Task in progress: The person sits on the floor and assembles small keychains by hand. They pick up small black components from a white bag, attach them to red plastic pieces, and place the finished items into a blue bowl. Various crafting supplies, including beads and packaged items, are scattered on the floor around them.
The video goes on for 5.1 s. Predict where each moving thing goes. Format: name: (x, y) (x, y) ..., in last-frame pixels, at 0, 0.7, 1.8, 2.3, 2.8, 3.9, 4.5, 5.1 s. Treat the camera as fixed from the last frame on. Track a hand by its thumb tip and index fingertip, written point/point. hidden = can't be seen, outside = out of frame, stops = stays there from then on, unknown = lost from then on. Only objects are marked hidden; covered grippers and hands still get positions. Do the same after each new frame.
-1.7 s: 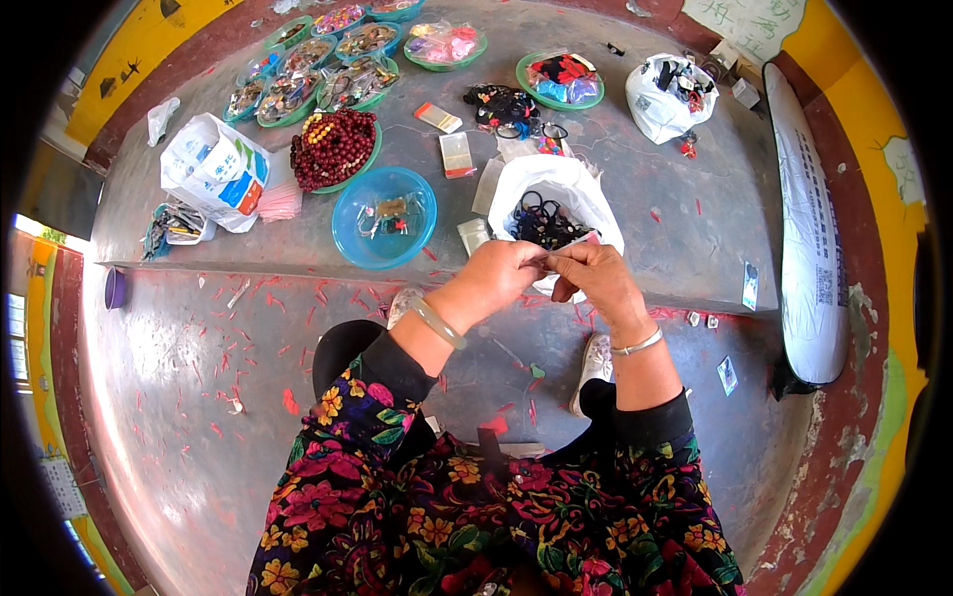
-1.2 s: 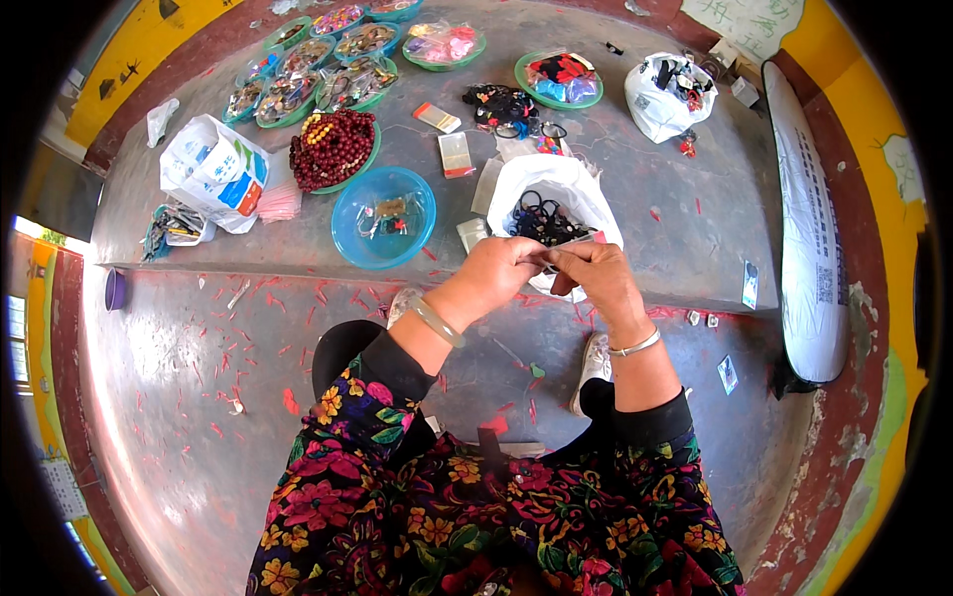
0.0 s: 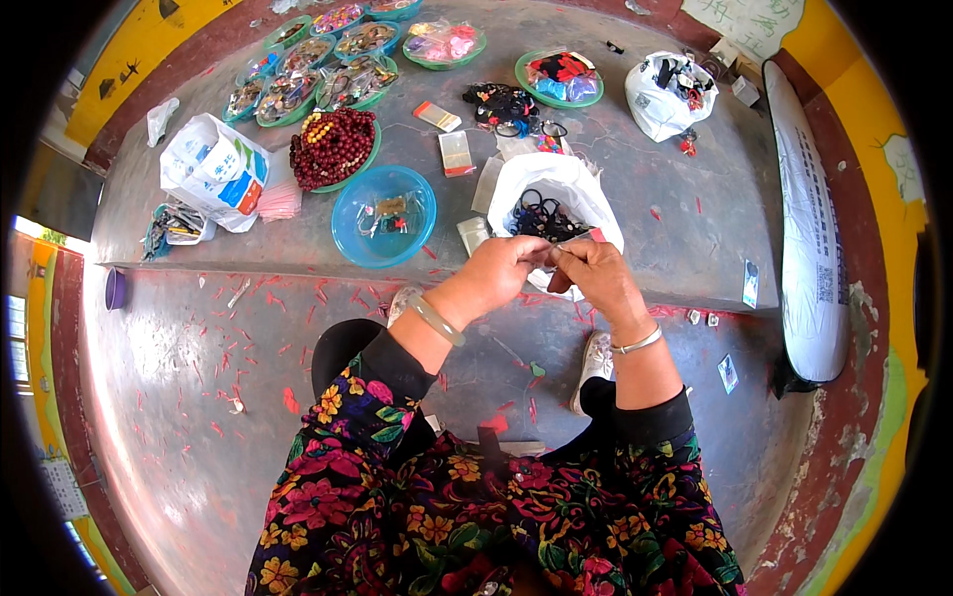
small clear plastic pouch: (567, 244) (566, 245) (543, 247) (531, 243) (514, 222) (518, 235) (530, 252) (539, 260)
dark hair tie with charm: hidden hidden hidden hidden hidden (575, 243) (559, 249) (544, 261)
red peel-off strip: (596, 234) (594, 237) (548, 238) (530, 233) (516, 213) (521, 227) (527, 248) hidden
left hand: (535, 261)/(552, 247) (533, 259)/(549, 246) (538, 240)/(546, 237) (529, 238)/(540, 235) (506, 225)/(515, 216) (512, 237)/(518, 230) (518, 257)/(533, 254) (533, 263)/(540, 259)
right hand: (554, 252)/(548, 266) (551, 255)/(542, 267) (551, 262)/(552, 261) (542, 267)/(543, 266) (601, 213)/(595, 204) (578, 240)/(581, 240) (575, 239)/(572, 233) (556, 251)/(554, 251)

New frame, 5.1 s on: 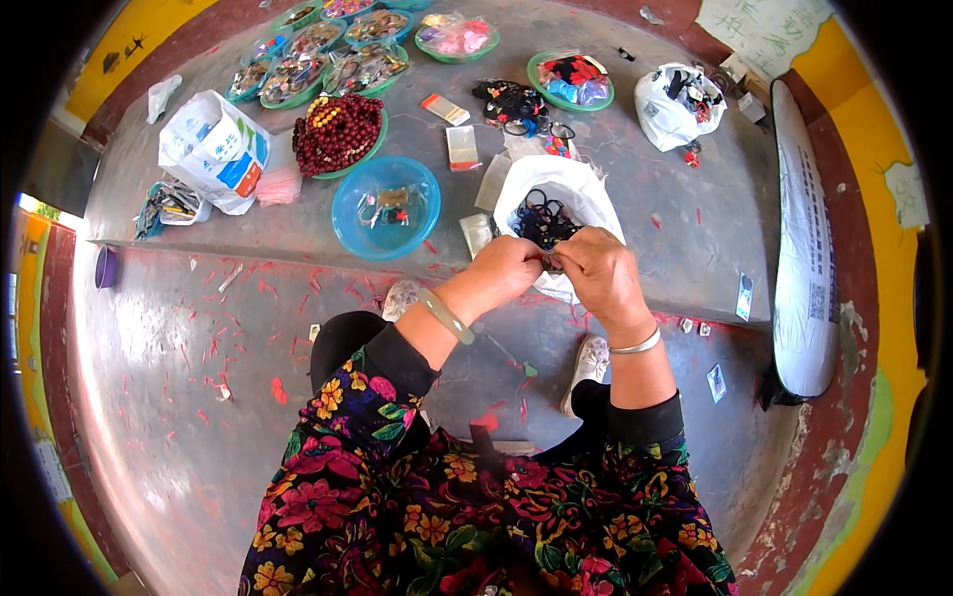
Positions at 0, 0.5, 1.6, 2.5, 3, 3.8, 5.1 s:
left hand: (541, 264)/(547, 261) (541, 262)/(548, 263) (537, 234)/(553, 236) (545, 252)/(555, 255) (544, 254)/(553, 257) (546, 239)/(559, 244) (547, 242)/(561, 248)
right hand: (566, 254)/(564, 254) (567, 254)/(561, 251) (574, 255)/(560, 238) (565, 273)/(553, 263) (567, 277)/(556, 265) (572, 247)/(572, 232) (563, 269)/(556, 259)

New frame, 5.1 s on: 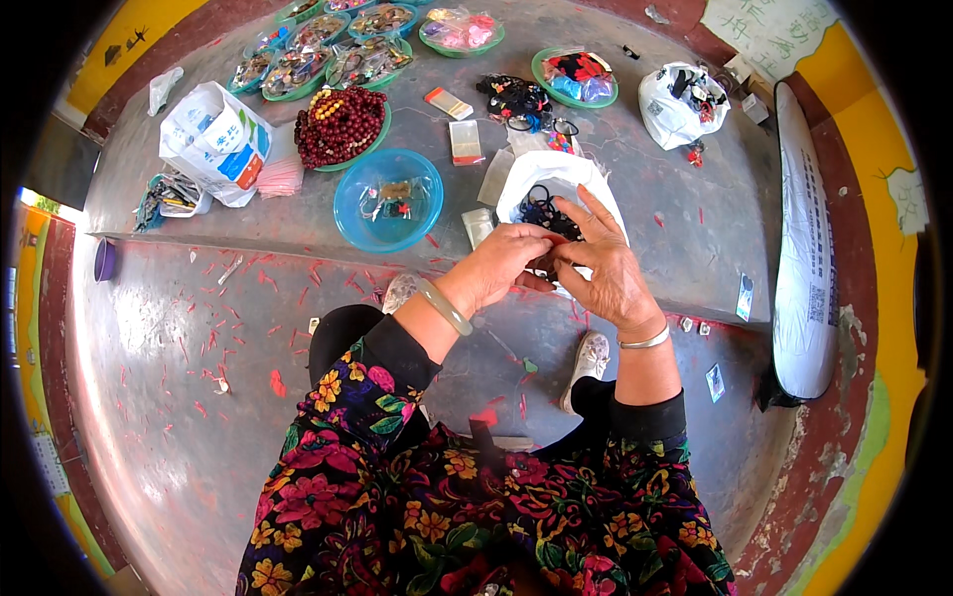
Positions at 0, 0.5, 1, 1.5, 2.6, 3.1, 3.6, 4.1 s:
small clear plastic pouch: (543, 259) (544, 269) (549, 246) (548, 249) (550, 263) (549, 258) (553, 250) (540, 215)
dark hair tie with charm: (546, 264) (550, 257) (553, 250) (551, 255) hidden hidden (554, 260) (546, 232)
red peel-off strip: (552, 238) (551, 229) (549, 221) (551, 222) hidden (558, 234) (552, 226) (527, 191)
left hand: (551, 237)/(565, 243) (553, 246)/(567, 251) (542, 221)/(561, 224) (546, 224)/(563, 226) (553, 236)/(568, 242) (549, 230)/(566, 236) (555, 238)/(570, 229) (528, 207)/(541, 192)
right hand: (567, 264)/(560, 254) (564, 280)/(548, 267) (573, 244)/(574, 225) (573, 248)/(571, 231) (567, 263)/(564, 251) (564, 259)/(565, 249) (565, 243)/(571, 228) (573, 221)/(562, 239)

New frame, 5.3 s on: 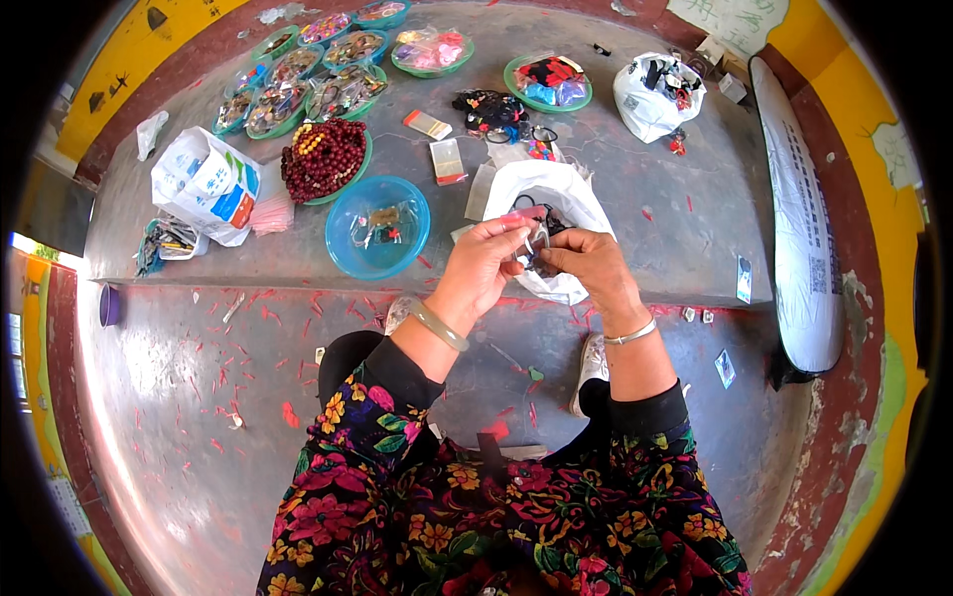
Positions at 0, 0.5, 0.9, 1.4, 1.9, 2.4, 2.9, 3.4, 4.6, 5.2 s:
red peel-off strip: (524, 215) (521, 217) (519, 218) (536, 228) (536, 225) (540, 227) (536, 224) (536, 223) (532, 222) (543, 229)
right hand: (545, 253)/(545, 255) (544, 257)/(547, 255) (540, 264)/(545, 259) (559, 233)/(559, 230) (555, 235)/(552, 230) (558, 236)/(554, 230) (555, 235)/(555, 234) (556, 234)/(556, 235) (556, 232)/(552, 235) (551, 240)/(553, 229)

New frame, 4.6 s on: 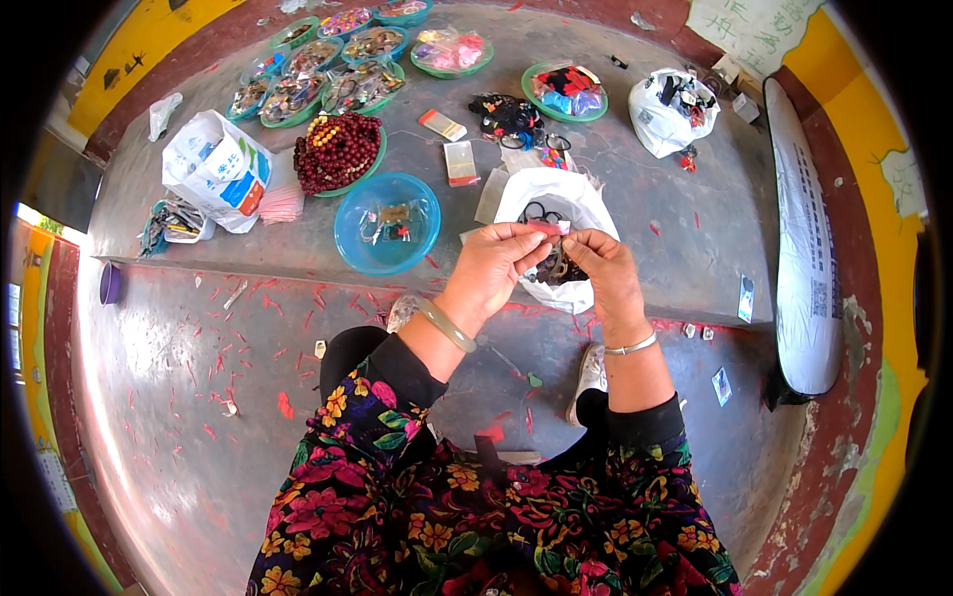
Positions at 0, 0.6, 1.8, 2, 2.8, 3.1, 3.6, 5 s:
small clear plastic pouch: (551, 250) (550, 260) (551, 263) (552, 264) (554, 263) (556, 266) (528, 250) (508, 243)
dark hair tie with charm: (552, 265) (553, 271) hidden hidden (555, 273) (544, 267) (524, 257) (508, 248)
left hand: (536, 232)/(549, 227) (548, 246)/(557, 238) (543, 259)/(554, 240) (542, 264)/(556, 244) (545, 253)/(552, 242) (546, 256)/(554, 243) (516, 224)/(529, 228) (499, 207)/(511, 213)
right hand: (568, 241)/(564, 243) (563, 248)/(565, 238) (561, 256)/(564, 248) (563, 256)/(564, 251) (561, 250)/(561, 249) (563, 251)/(563, 249) (580, 247)/(576, 245) (550, 375)/(531, 353)

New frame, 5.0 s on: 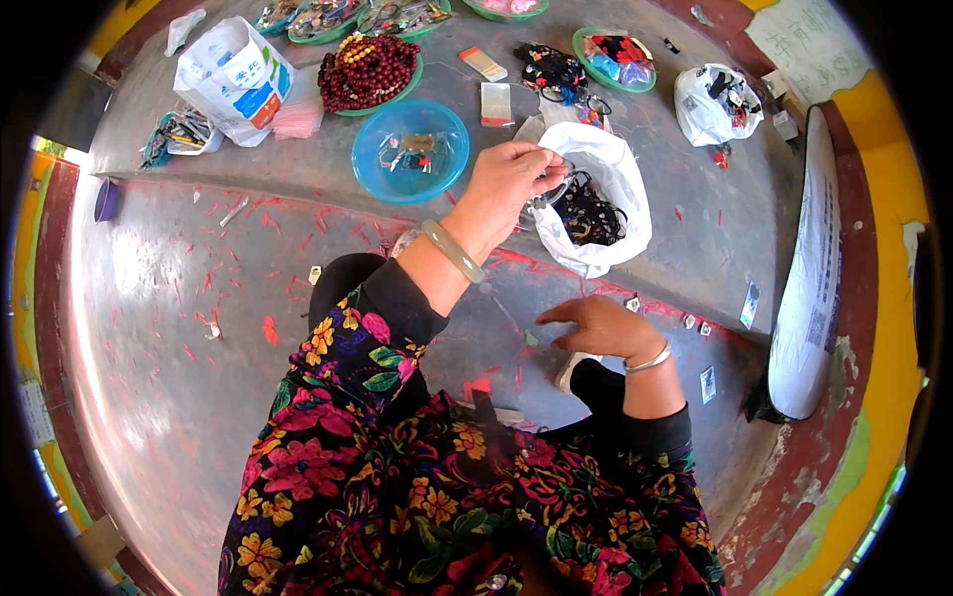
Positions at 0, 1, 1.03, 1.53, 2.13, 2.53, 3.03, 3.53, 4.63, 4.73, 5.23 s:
small clear plastic pouch: (549, 189) (585, 222) (585, 222) (591, 228) (590, 232) (590, 233) (589, 238) (589, 239) (596, 222) stops
dark hair tie with charm: (548, 194) (582, 234) (582, 234) (588, 239) (587, 244) (588, 246) (586, 252) (586, 253) (594, 234) (595, 234) (599, 228)
left hand: (548, 150)/(558, 159) (582, 192)/(595, 200) (581, 191)/(594, 199) (588, 199)/(600, 204) (588, 207)/(593, 211) (589, 209)/(597, 213) (581, 205)/(595, 208) (588, 207)/(598, 213) (591, 196)/(601, 202) (592, 193)/(603, 201) (591, 180)/(603, 187)
right hand: (563, 336)/(547, 309) (607, 218)/(606, 211) (606, 218)/(605, 211) (611, 219)/(610, 214) (608, 222)/(605, 210) (611, 224)/(608, 210) (612, 232)/(600, 221) (616, 234)/(601, 220) (616, 215)/(613, 208) (619, 214)/(614, 210) (623, 207)/(619, 202)

